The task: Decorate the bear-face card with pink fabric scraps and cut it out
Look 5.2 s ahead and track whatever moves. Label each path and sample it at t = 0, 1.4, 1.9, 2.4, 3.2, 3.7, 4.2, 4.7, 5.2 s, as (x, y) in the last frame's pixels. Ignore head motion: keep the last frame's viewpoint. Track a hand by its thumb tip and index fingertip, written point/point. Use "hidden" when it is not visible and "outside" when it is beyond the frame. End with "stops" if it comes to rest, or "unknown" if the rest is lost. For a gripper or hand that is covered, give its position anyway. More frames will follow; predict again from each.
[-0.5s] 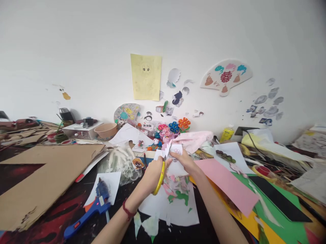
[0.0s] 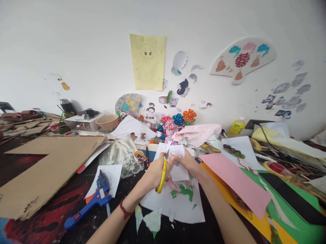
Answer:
yellow and red handled scissors: (165, 164) (149, 160) (153, 163) (151, 166) (171, 112) (173, 106) (184, 119) (187, 122) (187, 122)
white card with cartoon bear face and pink back: (178, 157) (197, 156) (217, 176) (213, 174) (189, 131) (198, 119) (219, 114) stops
left hand: (175, 161)/(172, 157) (152, 161)/(150, 163) (154, 166)/(152, 165) (150, 171)/(147, 164) (183, 117)/(171, 109) (181, 109)/(172, 103) (192, 126)/(186, 112) (197, 127)/(189, 115) (198, 127)/(190, 115)
right hand: (171, 155)/(170, 154) (194, 152)/(191, 154) (223, 171)/(212, 171) (221, 168)/(211, 167) (184, 125)/(184, 126) (193, 115)/(194, 114) (211, 109)/(212, 105) (208, 111)/(208, 105) (208, 111)/(209, 104)

